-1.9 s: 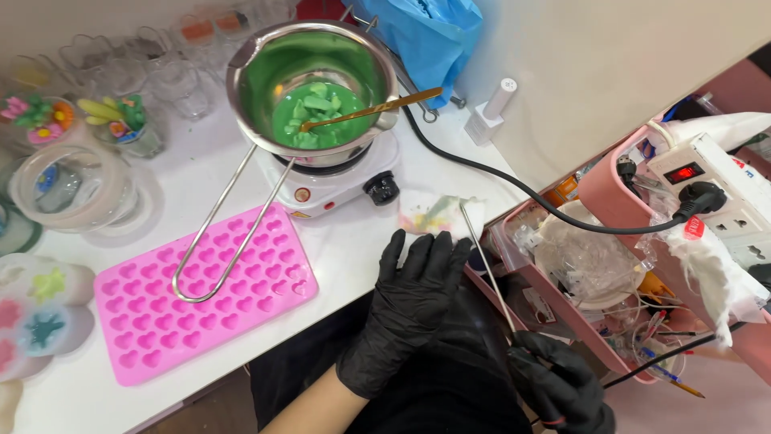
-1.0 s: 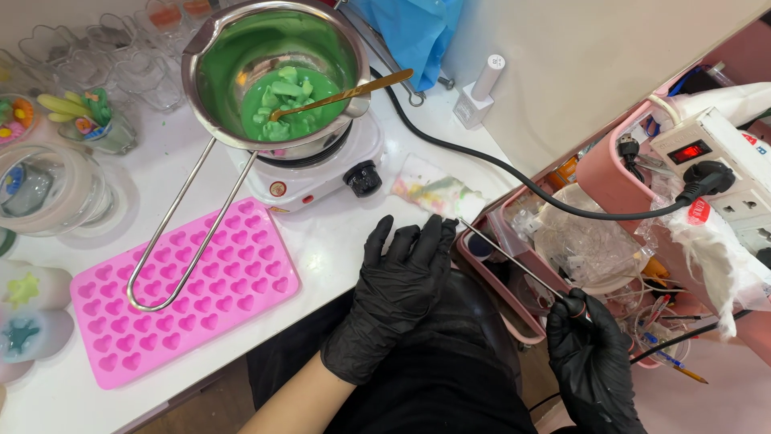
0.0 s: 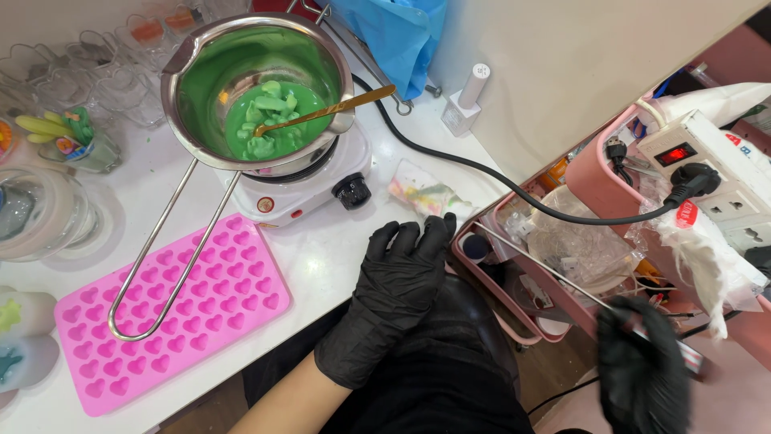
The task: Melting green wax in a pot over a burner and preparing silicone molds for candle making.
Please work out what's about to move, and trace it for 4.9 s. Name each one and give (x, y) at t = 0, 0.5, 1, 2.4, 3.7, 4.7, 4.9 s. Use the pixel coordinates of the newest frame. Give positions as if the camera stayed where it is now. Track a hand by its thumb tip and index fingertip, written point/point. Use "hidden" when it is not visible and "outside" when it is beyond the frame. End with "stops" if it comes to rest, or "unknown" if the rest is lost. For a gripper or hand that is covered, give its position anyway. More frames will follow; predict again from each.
long gold spoon: (325, 111) (325, 111) (325, 111) (325, 17) (366, 62) (368, 34) (354, 65)
long screwdriver with black and red handle: (584, 293) (628, 280) (453, 144) (422, 140) stops
left hand: (432, 258)/(445, 217) (426, 275)/(434, 233) (119, 412)/(107, 370) (237, 272)/(239, 271) (240, 257)/(292, 255) (235, 255)/(293, 242) (238, 255)/(291, 243)
right hand: (652, 317)/(634, 306) (635, 361)/(644, 349) (421, 143)/(413, 116) outside outside/(397, 31) outside/(433, 30) (414, 1)/(405, 41)

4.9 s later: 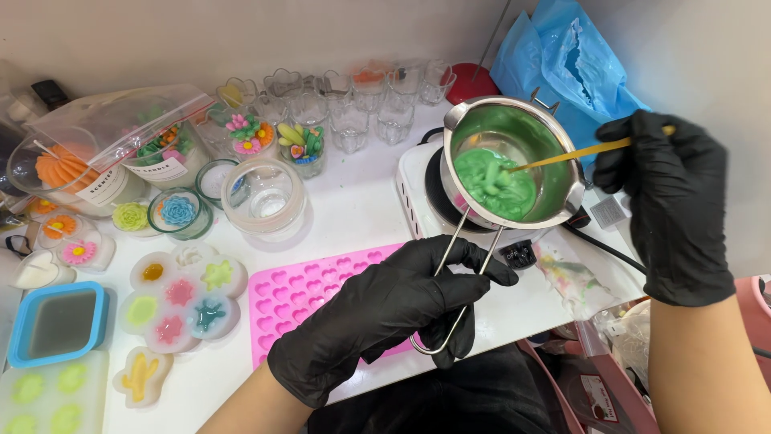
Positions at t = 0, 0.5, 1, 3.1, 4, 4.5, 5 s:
steel melting pot with wire handle: (511, 165) (509, 163) (510, 161) (524, 147) (494, 149) stops
long gold spoon: (584, 152) (582, 161) (601, 160) (560, 175) (560, 175) (560, 175) hidden
long screwdriver with black and red handle: (579, 218) (579, 218) (579, 218) (579, 218) (610, 169) (522, 335) outside
left hand: (485, 282)/(507, 282) (478, 274)/(507, 277) (477, 274)/(506, 277) (477, 255)/(490, 276) (396, 189)/(426, 219) outside outside
right hand: (648, 117)/(615, 139) (659, 119)/(619, 148) (673, 121)/(637, 142) (629, 239)/(629, 226) (617, 206)/(630, 174) unknown

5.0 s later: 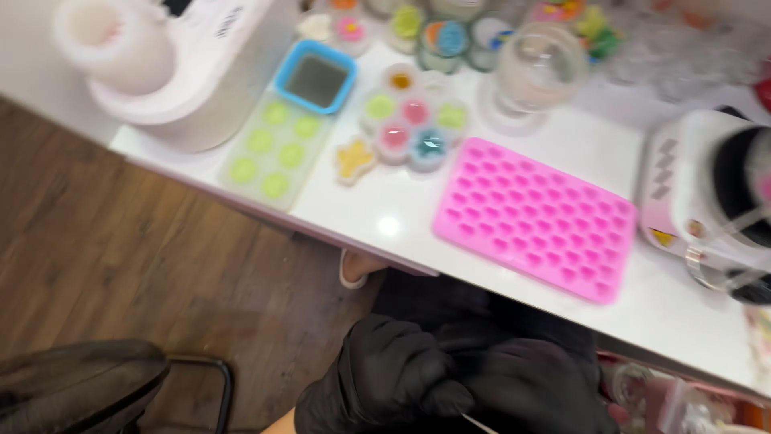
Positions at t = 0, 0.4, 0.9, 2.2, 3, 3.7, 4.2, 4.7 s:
long screwdriver with black and red handle: (479, 424) (441, 276) (487, 227) (465, 174) (474, 197) (478, 204) (469, 202) (475, 198)
left hand: (451, 382)/(441, 362) (399, 249)/(391, 243) (383, 187)/(387, 182) stops
right hand: (479, 428)/(467, 402) (484, 322)/(480, 288) (554, 281)/(523, 266) (514, 268)/(515, 219) (531, 277)/(522, 236) (528, 302)/(519, 251) (528, 283)/(512, 245) (529, 285)/(509, 244)

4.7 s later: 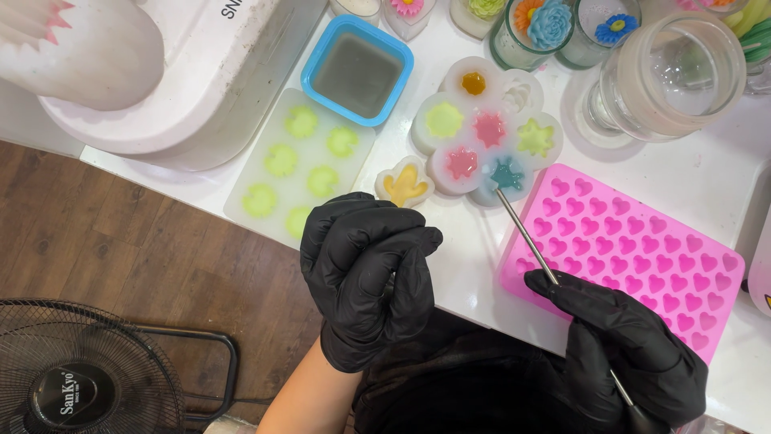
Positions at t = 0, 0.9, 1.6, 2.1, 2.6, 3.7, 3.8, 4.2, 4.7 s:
long screwdriver with black and red handle: (564, 298) (552, 301) (558, 301) (546, 303) (558, 306) (628, 282) (659, 277) (668, 227) (689, 248)
right hand: (583, 349)/(559, 288) (561, 337)/(542, 277) (563, 303)/(573, 272) (548, 327)/(543, 274) (574, 330)/(552, 284) (654, 287)/(620, 247) (658, 278)/(649, 248) (638, 195)/(629, 196) (672, 221)/(645, 213)

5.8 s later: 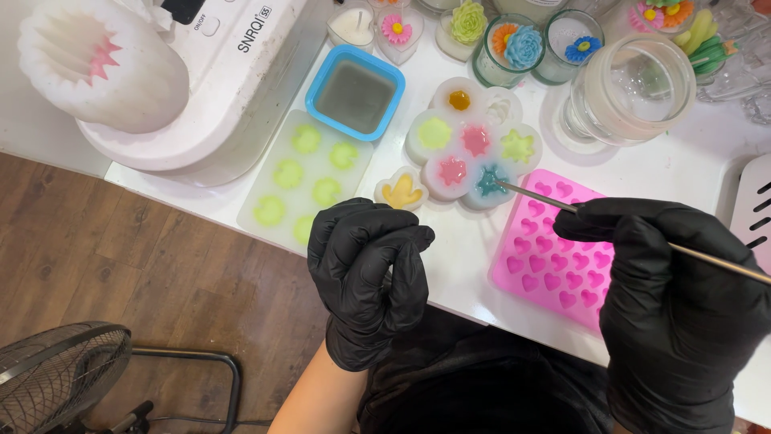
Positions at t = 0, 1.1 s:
long screwdriver with black and red handle: (651, 239) (662, 268)
right hand: (626, 210)/(620, 212) (642, 249)/(639, 248)

